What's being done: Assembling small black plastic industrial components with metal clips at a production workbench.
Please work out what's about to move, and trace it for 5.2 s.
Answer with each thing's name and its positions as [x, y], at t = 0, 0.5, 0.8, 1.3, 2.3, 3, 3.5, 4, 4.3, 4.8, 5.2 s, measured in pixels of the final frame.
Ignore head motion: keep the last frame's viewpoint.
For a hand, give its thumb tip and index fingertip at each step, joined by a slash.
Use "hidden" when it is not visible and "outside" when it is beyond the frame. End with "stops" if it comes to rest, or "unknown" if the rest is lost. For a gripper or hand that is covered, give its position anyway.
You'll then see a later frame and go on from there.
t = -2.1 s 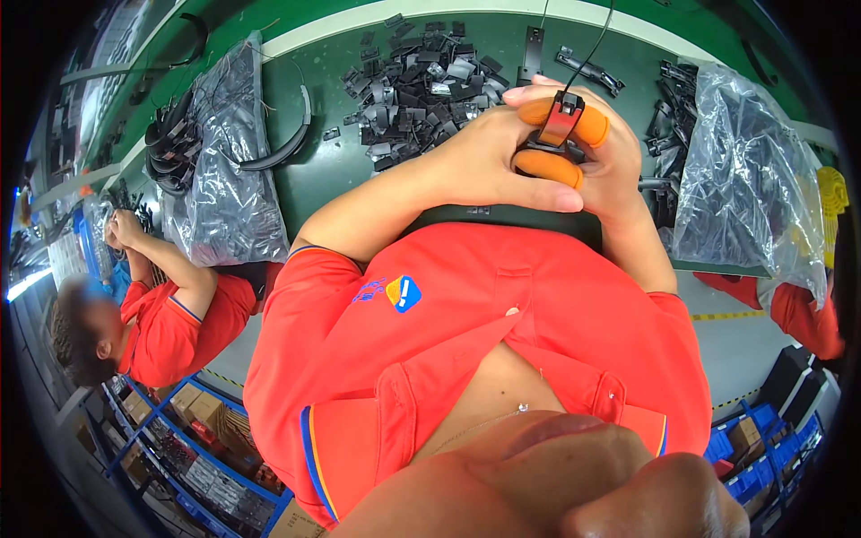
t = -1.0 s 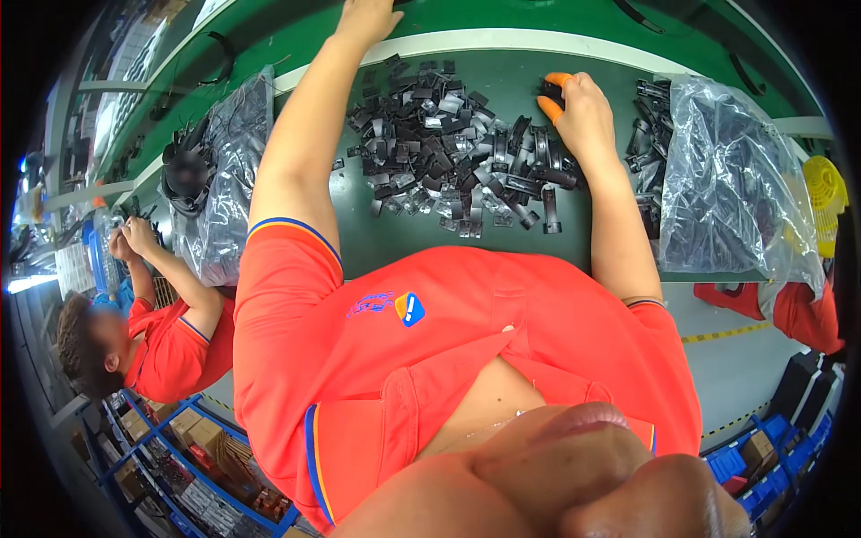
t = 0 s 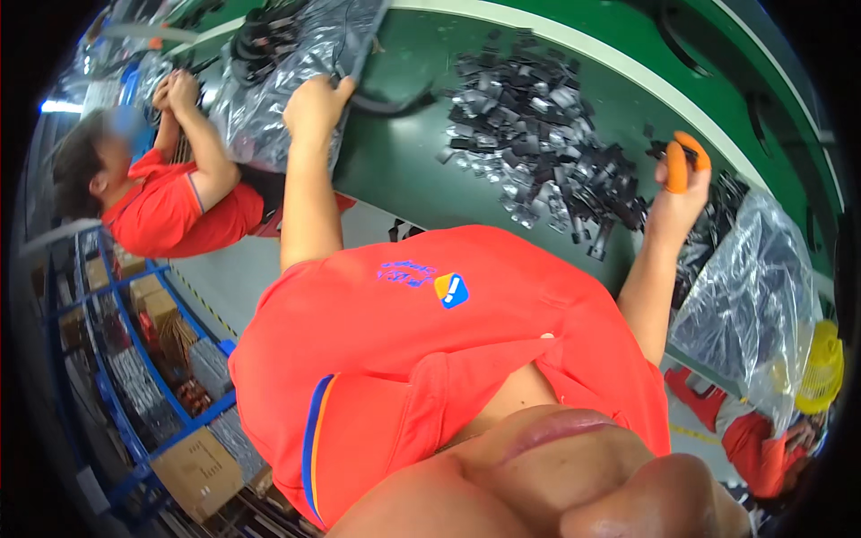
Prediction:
black headband with metal ends: [383, 106] [526, 71] [593, 143] [603, 163] [599, 166] [612, 156] [619, 160] [621, 166] [610, 176] [604, 195] [601, 192]
curved black plastic slider: [667, 152] [725, 167] [666, 161] [652, 153] [656, 153] [642, 152] [651, 167] [652, 170] [640, 184] [644, 194] [643, 198]
left hand: [353, 76]/[326, 89] outside [613, 86]/[633, 106] [630, 119]/[643, 123] [629, 121]/[633, 144] [629, 114]/[629, 144] [636, 149]/[622, 165] [635, 163]/[617, 163] [614, 198]/[634, 172] [624, 188]/[641, 201] [625, 176]/[639, 197]
right hand: [673, 149]/[681, 135] [741, 201]/[736, 165] [680, 176]/[683, 149] [665, 163]/[669, 138] [691, 173]/[684, 152] [692, 178]/[666, 147] [689, 177]/[657, 152] [660, 173]/[650, 155] [672, 172]/[663, 163] [681, 172]/[664, 159] [680, 177]/[665, 159]

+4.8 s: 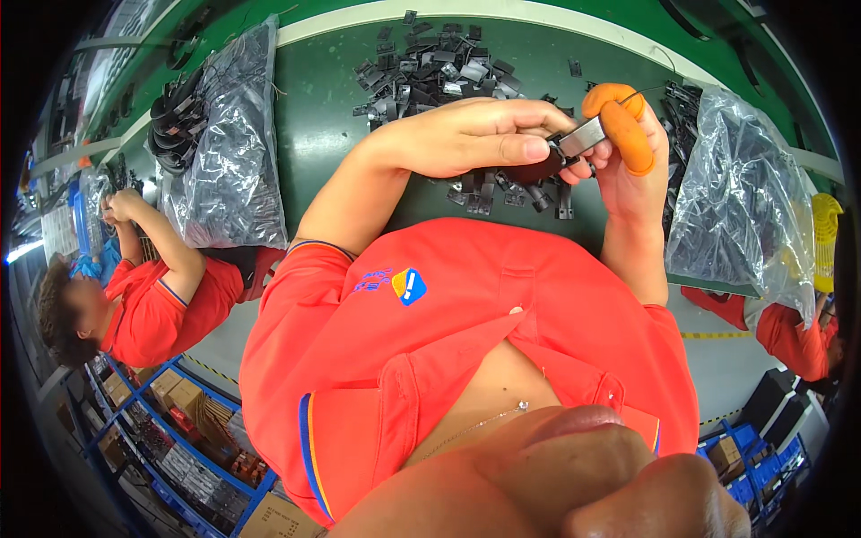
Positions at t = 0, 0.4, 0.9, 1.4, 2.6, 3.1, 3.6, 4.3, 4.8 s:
black headband with metal ends: [531, 167] [527, 166] [541, 153] [449, 69] [547, 95] [565, 112] [554, 114] [544, 153] [562, 111]
curved black plastic slider: [580, 145] [581, 150] [578, 143] hidden [561, 52] [587, 80] [587, 91] [585, 136] [578, 100]
small black plastic cover: [574, 67] [574, 67] [574, 67] [574, 67] [554, 94] hidden hidden hidden hidden
left hand: [552, 150]/[580, 153] [548, 137]/[576, 150] [551, 160]/[574, 150] [404, 2]/outside [557, 108]/[560, 73] [567, 135]/[577, 100] [565, 122]/[576, 111] [582, 205]/[582, 155] [588, 159]/[568, 117]
right hand: [612, 106]/[590, 99] [613, 112]/[592, 98] [604, 105]/[588, 94] [598, 67]/[588, 45] [575, 102]/[584, 83] [576, 100]/[559, 68] [566, 111]/[557, 77] [543, 159]/[546, 123] [557, 103]/[547, 68]

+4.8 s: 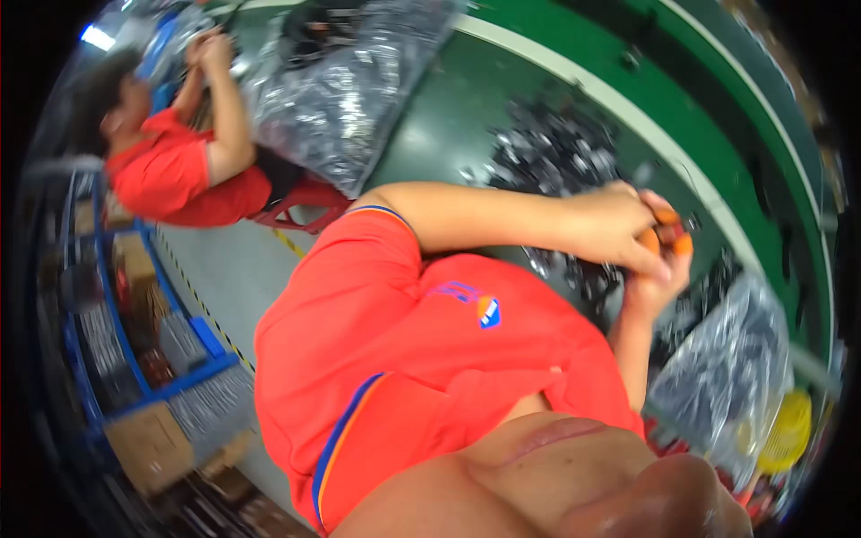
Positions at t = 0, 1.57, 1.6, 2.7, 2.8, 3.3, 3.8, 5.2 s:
black headband with metal ends: [654, 234] [618, 193] [622, 204] [624, 240] [622, 241] [615, 246] [623, 245] [622, 258]
curved black plastic slider: [669, 233] [738, 205] [739, 210] hidden hidden hidden hidden hidden
curved black plastic slider: hidden [718, 274] [710, 270] [674, 238] [673, 238] [674, 246] [667, 245] [655, 270]
left hand: [656, 278]/[652, 240] [676, 156]/[675, 186] [676, 171]/[683, 186] [661, 211]/[671, 221] [658, 212]/[668, 226] [656, 215]/[655, 233] [655, 213]/[655, 230] [635, 278]/[647, 270]
right hand: [655, 227]/[659, 198] [685, 259]/[696, 260] [696, 262]/[704, 261] [701, 260]/[700, 230] [702, 263]/[697, 232] [703, 259]/[699, 240] [702, 264]/[682, 235] [686, 250]/[671, 238]

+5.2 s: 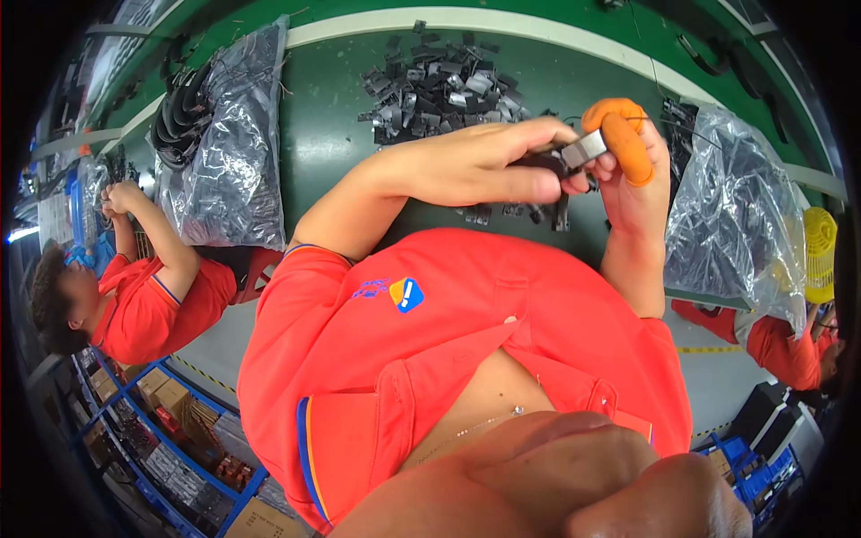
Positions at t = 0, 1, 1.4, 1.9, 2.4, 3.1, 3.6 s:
black headband with metal ends: [538, 164] [505, 83] [557, 103] [554, 110] [565, 130] [579, 149] [559, 167]
curved black plastic slider: [583, 157] [509, 13] [564, 58] [570, 67] [591, 100] [600, 125] [586, 153]
small black plastic cover: hidden [583, 60] [582, 114] [558, 111] hidden hidden hidden
left hand: [558, 180]/[574, 161] [491, 64]/[524, 36] [558, 115]/[561, 74] [553, 128]/[562, 86] [569, 147]/[583, 123] [567, 140]/[591, 140] [588, 223]/[590, 183]
right hand: [610, 117]/[587, 112] [587, 58]/[582, 42] [602, 118]/[600, 96] [575, 122]/[580, 98] [573, 119]/[569, 84] [556, 155]/[571, 100] [548, 162]/[555, 133]

